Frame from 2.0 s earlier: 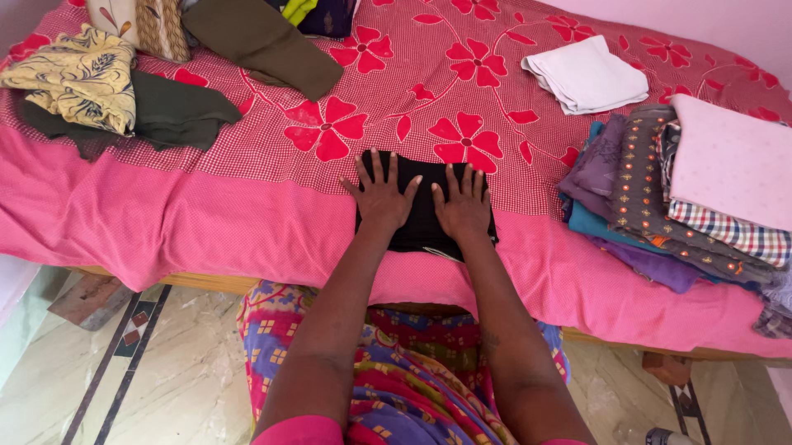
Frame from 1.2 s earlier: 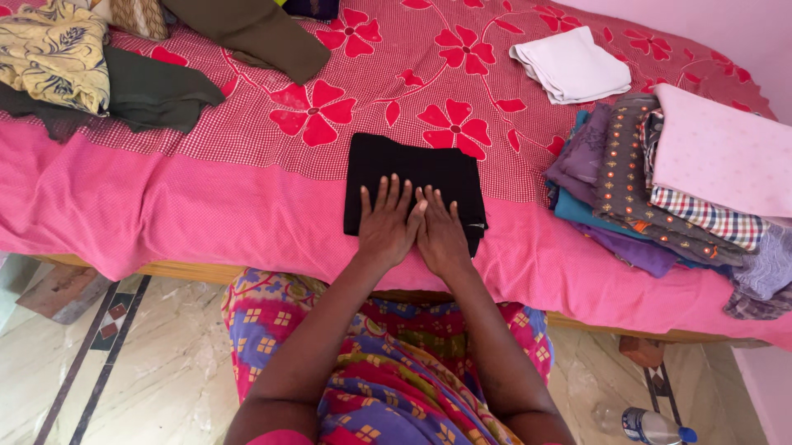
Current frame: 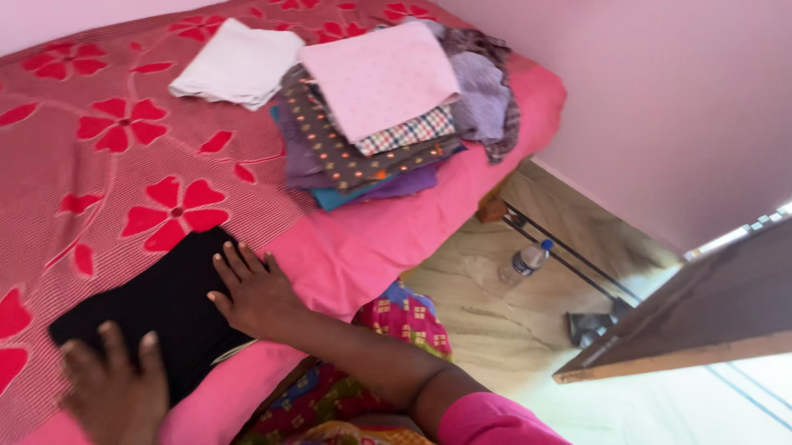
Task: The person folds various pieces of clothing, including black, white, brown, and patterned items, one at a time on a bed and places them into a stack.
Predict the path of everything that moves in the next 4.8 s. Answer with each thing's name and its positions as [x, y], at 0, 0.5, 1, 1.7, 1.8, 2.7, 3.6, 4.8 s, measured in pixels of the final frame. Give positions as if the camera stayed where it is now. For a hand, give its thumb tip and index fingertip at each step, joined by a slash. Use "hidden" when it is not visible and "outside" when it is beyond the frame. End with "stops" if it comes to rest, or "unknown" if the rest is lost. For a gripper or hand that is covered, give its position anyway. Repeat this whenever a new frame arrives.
folded black garment: [163, 316] [163, 316] [148, 334] [124, 294] [176, 319] [189, 319] stops
left hand: [151, 338]/[101, 324] [149, 350]/[131, 333] [92, 335]/[25, 329] [66, 373]/[47, 342] [143, 423]/[153, 382] [151, 310]/[103, 299] [150, 309]/[96, 299] [142, 314]/[75, 312]
right hand: [216, 298]/[221, 257] [162, 336]/[153, 299] [164, 294]/[183, 233] [216, 271]/[184, 250] [269, 285]/[225, 299] [209, 270]/[222, 232] [180, 286]/[182, 250] [193, 285]/[194, 245]

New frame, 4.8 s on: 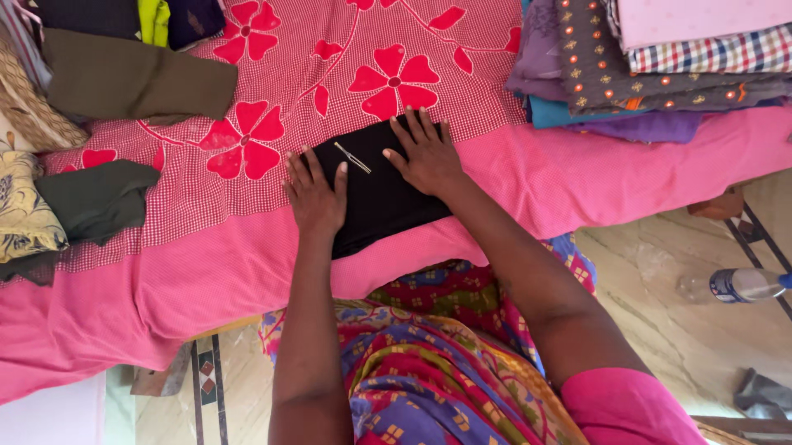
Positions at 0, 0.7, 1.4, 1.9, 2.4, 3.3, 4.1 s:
folded black garment: [374, 185] [374, 185] [374, 185] [381, 182] [372, 182] outside outside
left hand: [345, 165]/[302, 146] [360, 211]/[315, 195] [353, 151]/[312, 135] [344, 181]/[311, 163] [273, 194]/[288, 176] [276, 197]/[288, 184] [328, 155]/[328, 147]
right hand: [386, 153]/[395, 116] [417, 206]/[445, 164] [380, 146]/[389, 110] [411, 182]/[454, 122] [411, 163]/[417, 122] outside [421, 53]/[420, 27]

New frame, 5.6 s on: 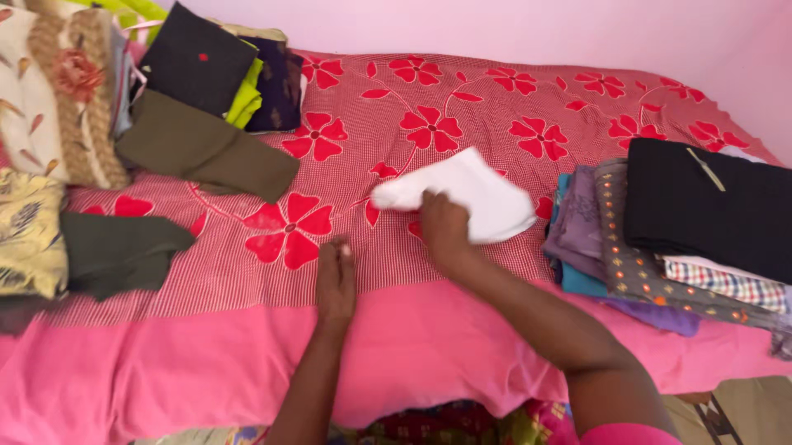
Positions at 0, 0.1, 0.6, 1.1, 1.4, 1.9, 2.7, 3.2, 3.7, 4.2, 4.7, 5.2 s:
folded white garment: [460, 195] [428, 236] [378, 315] [376, 294] [376, 294] [410, 314] [399, 307] stops
left hand: [344, 248]/[345, 238] [312, 255]/[317, 242] [279, 305]/[260, 282] [364, 287]/[331, 259] [356, 290]/[309, 268] [360, 305]/[350, 283] [404, 292]/[386, 262] [373, 285]/[337, 260] [347, 306]/[303, 278] [432, 330]/[410, 291] [399, 264]/[370, 238] [379, 266]/[353, 248]
right hand: [429, 210]/[433, 203] [392, 262]/[396, 261] [316, 331]/[315, 306] [359, 268]/[357, 239] [412, 248]/[428, 225] [443, 283]/[472, 252] [408, 282]/[406, 254] [423, 270]/[433, 245] [440, 298]/[463, 269] [424, 310]/[430, 273] [396, 259]/[396, 235] [411, 259]/[419, 236]

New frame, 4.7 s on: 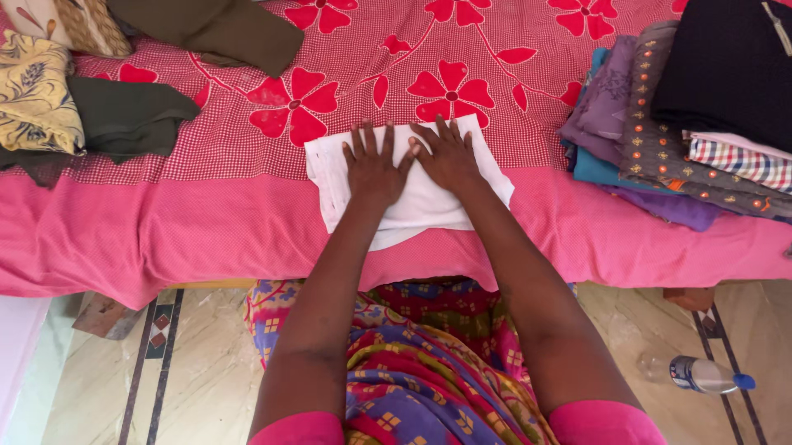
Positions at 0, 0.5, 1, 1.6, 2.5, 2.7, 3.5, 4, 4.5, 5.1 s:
folded white garment: [408, 180] [408, 180] [410, 198] [424, 121] [407, 189] stops
left hand: [414, 150]/[387, 123] [394, 152]/[370, 134] [393, 178]/[368, 146] [399, 134]/[425, 106] [436, 197]/[413, 166] [414, 195]/[392, 164] [383, 168]/[351, 140] [353, 205]/[318, 179] [422, 188]/[399, 159] [404, 152]/[387, 131]
right hand: [412, 145]/[415, 122] [428, 147]/[438, 125] [434, 162]/[480, 121] [501, 119]/[510, 82] [424, 199]/[415, 174] [417, 189]/[415, 164] [448, 162]/[462, 134] [476, 209]/[493, 183] [412, 188]/[408, 163] [427, 147]/[428, 128]

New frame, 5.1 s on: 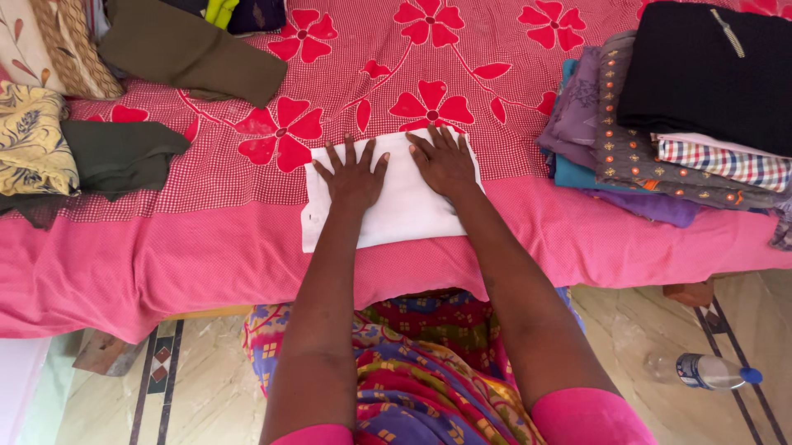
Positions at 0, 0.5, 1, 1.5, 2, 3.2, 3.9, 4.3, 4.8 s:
left hand: [388, 157]/[370, 138] [343, 171]/[318, 151] [390, 200]/[360, 171] [381, 177]/[359, 152] [368, 162]/[335, 143] [405, 218]/[383, 190] [382, 168]/[355, 146] [371, 169]/[339, 147] [333, 196]/[301, 175]
right hand: [410, 151]/[410, 132] [443, 156]/[458, 135] [438, 197]/[448, 174] [413, 172]/[412, 148] [424, 151]/[437, 128] [394, 211]/[394, 181] [394, 165]/[405, 138] [422, 154]/[437, 131] [459, 180]/[475, 155]

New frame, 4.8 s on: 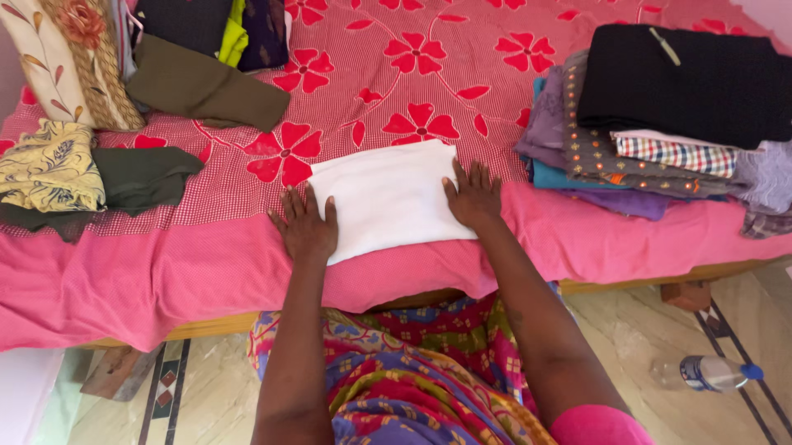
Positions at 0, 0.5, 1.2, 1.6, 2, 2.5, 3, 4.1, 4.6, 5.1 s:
left hand: [331, 198]/[303, 183] [394, 197]/[372, 177] [373, 176]/[344, 160] [351, 189]/[319, 171] [329, 215]/[300, 197] [399, 207]/[379, 183] [380, 201]/[354, 176] [371, 186]/[348, 164] [333, 194]/[300, 184] [384, 186]/[366, 167]
right hand: [444, 181]/[458, 159] [389, 193]/[388, 171] [401, 166]/[414, 145] [423, 178]/[439, 155] [441, 200]/[460, 175] [393, 210]/[397, 181] [417, 199]/[424, 179] [408, 179]/[413, 157] [446, 183]/[469, 166] [397, 185]/[397, 165]

